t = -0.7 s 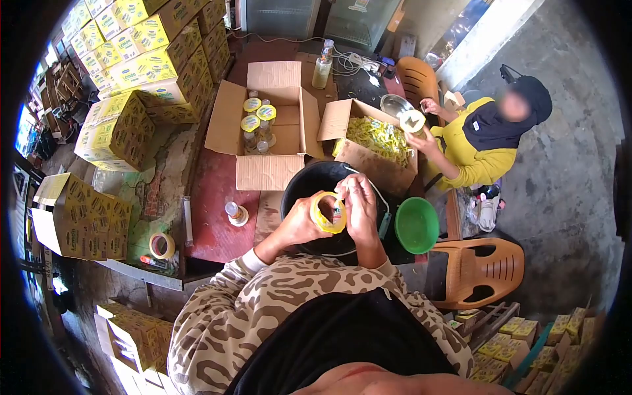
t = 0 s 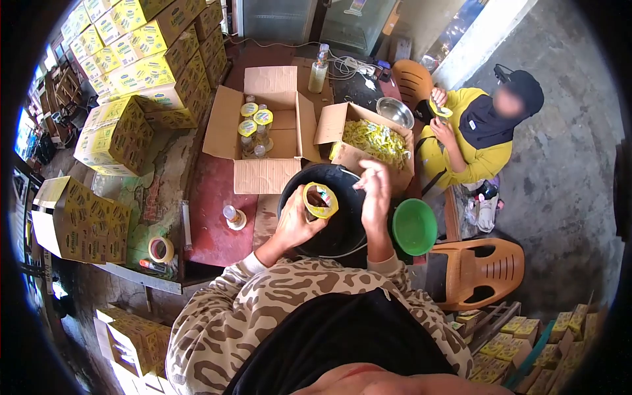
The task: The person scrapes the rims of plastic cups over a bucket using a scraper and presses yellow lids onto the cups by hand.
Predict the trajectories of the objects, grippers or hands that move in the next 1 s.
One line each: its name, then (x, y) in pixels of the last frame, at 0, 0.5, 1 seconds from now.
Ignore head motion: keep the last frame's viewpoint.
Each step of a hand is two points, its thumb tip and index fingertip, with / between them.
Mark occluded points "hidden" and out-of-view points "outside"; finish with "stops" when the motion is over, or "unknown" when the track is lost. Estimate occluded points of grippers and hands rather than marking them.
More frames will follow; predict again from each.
clear plastic cup with yellow rim: (319, 201) (320, 214) (324, 218)
left hand: (328, 215)/(311, 191) (326, 229)/(319, 206) (328, 230)/(323, 209)
right hand: (372, 169)/(362, 164) (323, 205)/(326, 202) (328, 203)/(333, 204)

